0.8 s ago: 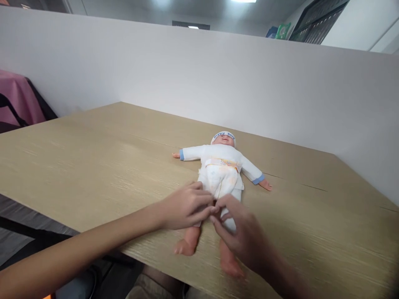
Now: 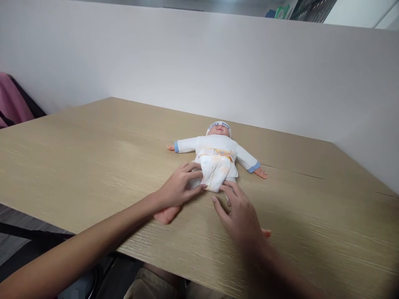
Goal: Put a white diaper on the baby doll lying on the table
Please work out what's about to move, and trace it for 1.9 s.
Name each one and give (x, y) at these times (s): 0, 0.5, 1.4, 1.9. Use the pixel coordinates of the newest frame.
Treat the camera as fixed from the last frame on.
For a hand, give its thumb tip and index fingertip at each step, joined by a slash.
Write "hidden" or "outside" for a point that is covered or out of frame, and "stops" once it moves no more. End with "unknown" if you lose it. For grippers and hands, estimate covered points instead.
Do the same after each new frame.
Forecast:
left hand: (207, 186)/(202, 186) (203, 182)/(199, 182) (206, 179)/(208, 175) (188, 168)/(189, 161)
right hand: (216, 196)/(216, 190) (221, 189)/(228, 182) (222, 186)/(222, 187) (242, 183)/(242, 179)

